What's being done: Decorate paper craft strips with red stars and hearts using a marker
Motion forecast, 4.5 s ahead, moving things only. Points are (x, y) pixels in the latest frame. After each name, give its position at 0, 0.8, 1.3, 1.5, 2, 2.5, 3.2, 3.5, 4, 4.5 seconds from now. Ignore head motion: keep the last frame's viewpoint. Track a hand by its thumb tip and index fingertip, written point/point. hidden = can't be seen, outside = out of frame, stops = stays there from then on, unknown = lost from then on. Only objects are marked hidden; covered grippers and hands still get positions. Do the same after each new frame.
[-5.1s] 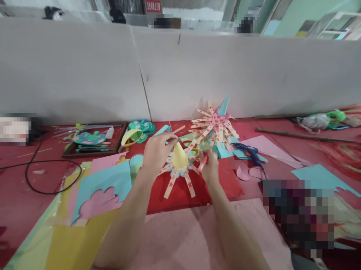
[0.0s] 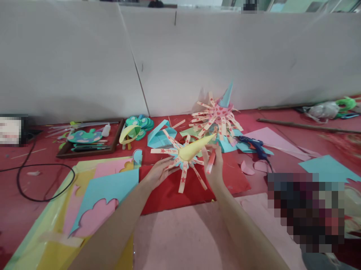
yellow cone paper hat with decorated strips: (187, 154) (179, 157) (180, 156) (180, 156) (174, 151) (171, 148) (173, 148) (173, 148) (178, 148) (187, 140)
red marker: hidden (194, 168) (194, 166) (191, 163) (185, 153) (179, 150) (205, 139) (191, 143) (196, 140) (210, 134)
left hand: (173, 160)/(174, 158) (178, 168)/(178, 157) (178, 168)/(176, 160) (177, 161)/(178, 155) (161, 155)/(168, 154) (165, 157)/(164, 157) (162, 155)/(162, 157) (161, 155)/(161, 155) (160, 154)/(161, 156) (185, 139)/(189, 131)

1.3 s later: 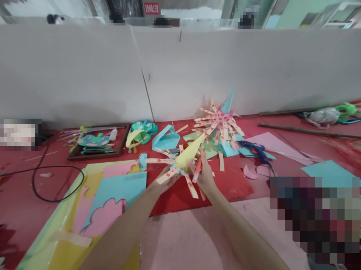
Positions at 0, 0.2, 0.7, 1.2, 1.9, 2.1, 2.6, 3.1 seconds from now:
yellow cone paper hat with decorated strips: (183, 160) (183, 159) (178, 154) (175, 152) (177, 152) (177, 152) (182, 152) (190, 144)
red marker: (197, 170) (195, 167) (188, 157) (183, 154) (208, 143) (195, 147) (199, 144) (212, 138)
left hand: (182, 171)/(180, 163) (180, 164)/(182, 158) (165, 158)/(172, 158) (169, 160)/(168, 161) (166, 158)/(166, 160) (165, 158)/(165, 158) (165, 157)/(165, 159) (188, 143)/(192, 135)
right hand: (188, 162)/(196, 145) (187, 159)/(194, 143) (180, 152)/(181, 139) (178, 154)/(175, 141) (199, 134)/(192, 134) (187, 139)/(184, 136) (188, 136)/(196, 136) (204, 131)/(209, 130)

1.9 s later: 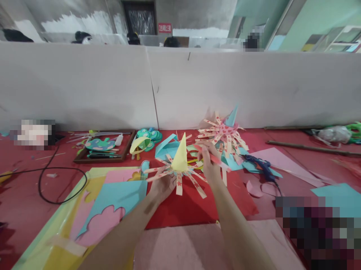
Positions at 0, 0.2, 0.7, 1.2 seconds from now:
yellow cone paper hat with decorated strips: (180, 161) (180, 161) (185, 162) (194, 155)
red marker: (212, 156) (199, 159) (203, 156) (217, 151)
left hand: (169, 167)/(169, 169) (167, 167)/(168, 167) (168, 166)/(168, 168) (192, 153)/(196, 146)
right hand: (203, 147)/(196, 145) (191, 150)/(188, 147) (192, 147)/(200, 147) (208, 143)/(213, 142)

